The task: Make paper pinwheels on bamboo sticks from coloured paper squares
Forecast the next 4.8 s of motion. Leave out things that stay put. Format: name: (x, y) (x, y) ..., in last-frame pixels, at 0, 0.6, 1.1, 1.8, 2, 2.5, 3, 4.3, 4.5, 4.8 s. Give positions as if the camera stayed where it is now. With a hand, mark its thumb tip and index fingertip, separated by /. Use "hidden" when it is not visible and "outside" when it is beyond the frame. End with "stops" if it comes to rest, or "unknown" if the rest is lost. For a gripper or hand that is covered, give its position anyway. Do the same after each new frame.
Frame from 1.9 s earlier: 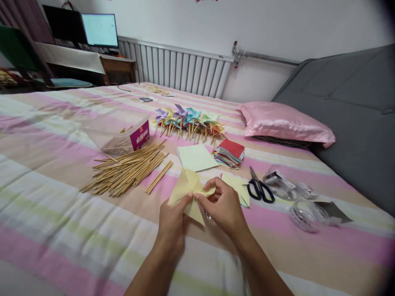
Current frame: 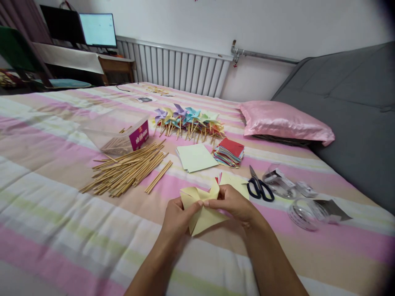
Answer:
pale yellow paper pinwheel: (202, 205) (200, 201) (197, 201) (189, 195) (188, 194) (190, 193) (192, 192) (194, 194) (200, 195) (202, 203)
left hand: (206, 201)/(204, 204) (203, 198)/(201, 195) (200, 196)/(198, 192) (190, 190)/(192, 186) (190, 190)/(193, 187) (192, 191)/(191, 190) (194, 191)/(193, 192) (194, 190)/(194, 187) (195, 190)/(200, 192) (205, 201)/(203, 200)
right hand: (203, 203)/(206, 205) (204, 193)/(204, 193) (214, 178)/(215, 175) (201, 210)/(194, 207) (195, 202)/(195, 205) (194, 192)/(198, 197) (196, 189)/(199, 196) (196, 189)/(199, 194) (203, 192)/(208, 197) (202, 200)/(208, 202)

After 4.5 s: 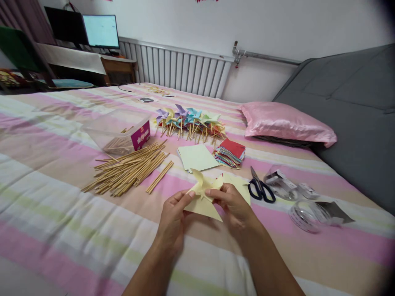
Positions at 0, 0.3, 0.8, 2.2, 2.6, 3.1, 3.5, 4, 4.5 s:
pale yellow paper pinwheel: (201, 196) (203, 203) (198, 198) (189, 188) (190, 188) (191, 187) (189, 186) stops
left hand: (196, 190)/(202, 192) (206, 202)/(204, 200) (200, 196)/(197, 196) (189, 189)/(187, 191) (191, 190)/(189, 193) (193, 191)/(192, 190) (190, 189)/(188, 191) (187, 190)/(186, 194) (187, 190)/(185, 194)
right hand: (205, 192)/(209, 197) (203, 200)/(209, 202) (201, 194)/(203, 187) (192, 193)/(191, 195) (194, 192)/(193, 195) (193, 192)/(194, 195) (205, 191)/(206, 191) (212, 200)/(204, 200) (213, 194)/(207, 195)

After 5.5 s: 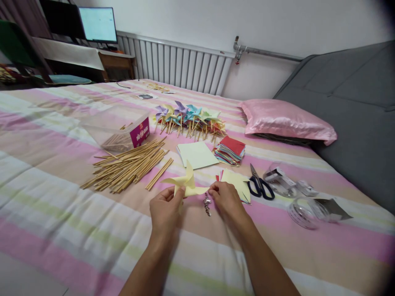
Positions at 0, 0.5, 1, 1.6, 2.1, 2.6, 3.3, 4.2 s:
right hand: (213, 192)/(208, 194) (213, 194)/(208, 193) (213, 189)/(209, 190) (215, 194)/(209, 192) (213, 193)/(209, 193) (215, 190)/(208, 194) (213, 189)/(205, 184) (209, 192)/(206, 192)

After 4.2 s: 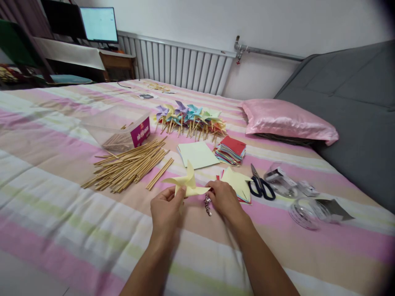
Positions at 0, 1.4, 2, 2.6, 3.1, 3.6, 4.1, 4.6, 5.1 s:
left hand: (187, 186)/(185, 190) (188, 185)/(186, 190) (187, 186)/(186, 190) (188, 186)/(186, 189) (191, 189)/(191, 192) (192, 188)/(192, 190) (192, 188)/(192, 186) stops
right hand: (210, 192)/(206, 192) (211, 181)/(209, 180) (215, 175)/(216, 175) (214, 178)/(214, 175) (192, 195)/(192, 194) (194, 191)/(194, 190) (196, 190)/(193, 189) (195, 190)/(194, 191) (196, 188)/(201, 183)

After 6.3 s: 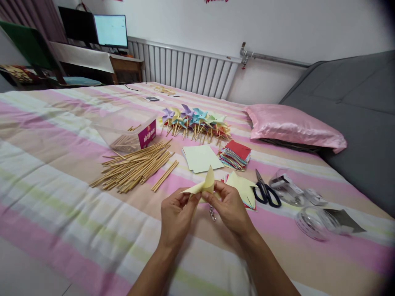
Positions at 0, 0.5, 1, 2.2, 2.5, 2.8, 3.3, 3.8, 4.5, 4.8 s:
pale yellow paper pinwheel: (203, 187) (204, 189) (209, 189) (212, 206) (221, 200) (227, 199) (233, 200) (232, 201) (243, 201) (259, 218)
bamboo stick: (166, 177) (166, 177) (166, 177) (162, 180) (153, 186) (140, 233) (136, 257) (146, 246) (175, 204) (180, 223)
left hand: (201, 194)/(201, 187) (204, 196)/(203, 190) (191, 201)/(195, 191) (150, 189)/(152, 187) (144, 195)/(147, 191) (143, 235)/(146, 229) (138, 248)/(146, 237) (156, 223)/(153, 221) (180, 208)/(186, 199) (178, 236)/(193, 215)
right hand: (203, 192)/(199, 189) (204, 194)/(204, 194) (208, 193)/(204, 193) (207, 209)/(209, 204) (218, 205)/(219, 202) (226, 204)/(227, 203) (230, 202)/(231, 203) (231, 202)/(231, 203) (245, 206)/(241, 207) (265, 230)/(259, 221)

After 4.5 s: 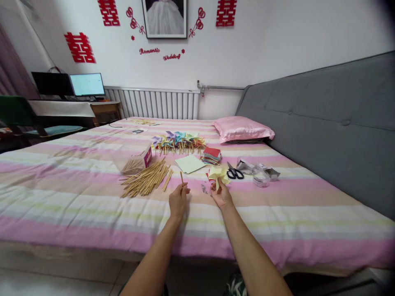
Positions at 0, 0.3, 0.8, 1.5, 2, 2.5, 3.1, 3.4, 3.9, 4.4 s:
pale yellow paper pinwheel: (218, 175) (220, 173) (199, 189) (196, 199) (193, 201) (190, 205) (198, 194) (189, 199) (189, 198) (197, 191)
bamboo stick: (183, 183) (187, 179) (195, 187) hidden hidden hidden hidden hidden hidden hidden
left hand: (186, 185)/(188, 183) (188, 185)/(193, 182) (193, 195)/(193, 207) (194, 201)/(199, 194) (192, 202)/(195, 193) (189, 201)/(191, 194) (191, 202)/(195, 198) (192, 201)/(190, 197) (187, 199)/(188, 203) (189, 199)/(190, 209)
right hand: (219, 177)/(218, 179) (222, 176)/(222, 176) (195, 188)/(193, 187) (197, 199)/(196, 196) (194, 199)/(193, 197) (189, 203)/(189, 201) (193, 195)/(194, 195) (192, 199)/(190, 198) (191, 198)/(190, 197) (195, 192)/(196, 190)

